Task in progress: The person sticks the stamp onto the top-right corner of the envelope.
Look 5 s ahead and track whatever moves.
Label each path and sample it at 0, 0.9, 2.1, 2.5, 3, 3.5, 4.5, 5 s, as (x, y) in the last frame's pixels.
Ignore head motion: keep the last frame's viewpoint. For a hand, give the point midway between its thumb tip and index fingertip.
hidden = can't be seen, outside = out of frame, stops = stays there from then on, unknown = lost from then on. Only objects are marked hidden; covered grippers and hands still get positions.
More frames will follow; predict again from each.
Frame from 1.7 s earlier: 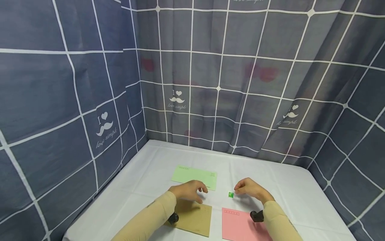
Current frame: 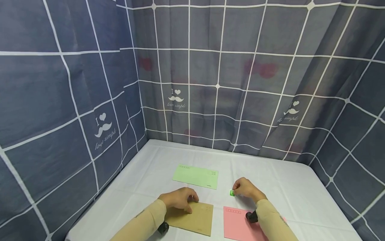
green postage stamp: (232, 193) (232, 192) (218, 192) (215, 193) (211, 197) (208, 200) (204, 205) (204, 205)
right hand: (234, 195) (234, 194) (220, 193) (216, 194) (213, 198) (210, 201) (205, 206) (205, 207)

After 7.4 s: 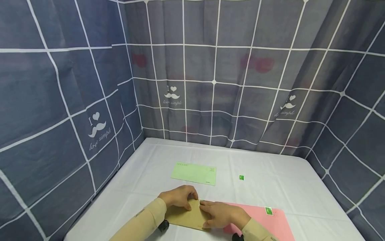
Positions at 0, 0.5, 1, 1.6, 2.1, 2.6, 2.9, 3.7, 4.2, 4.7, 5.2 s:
right hand: (200, 220) (200, 220) (199, 220) (203, 212) (208, 200) (215, 189) (219, 185) (228, 177) (235, 174) (241, 175) (243, 176)

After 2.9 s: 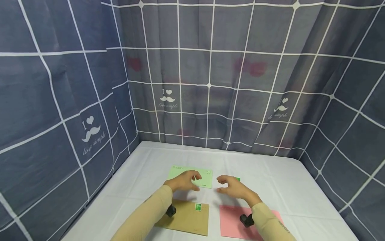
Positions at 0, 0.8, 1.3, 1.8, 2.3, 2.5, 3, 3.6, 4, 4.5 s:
left hand: (199, 187) (199, 179) (198, 178) (196, 179) stops
right hand: (215, 188) (223, 179) (231, 176) (237, 176) (239, 178) stops

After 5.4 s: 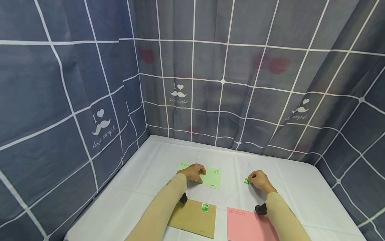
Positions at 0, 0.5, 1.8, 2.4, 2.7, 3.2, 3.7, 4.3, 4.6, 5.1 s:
green postage stamp: (247, 181) (245, 180) (236, 176) (232, 174) (229, 172) (225, 170) (220, 171) (215, 171) stops
right hand: (249, 182) (248, 181) (239, 176) (234, 173) (231, 173) (226, 171) (221, 171) (216, 171) stops

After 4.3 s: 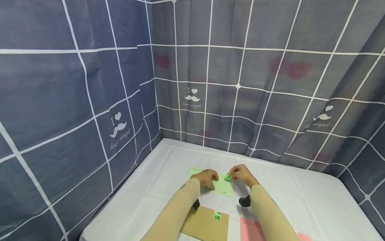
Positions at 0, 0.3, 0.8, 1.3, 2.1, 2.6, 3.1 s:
right hand: (229, 177) (229, 177) (226, 178) (226, 178) (228, 178) (230, 177) (224, 184)

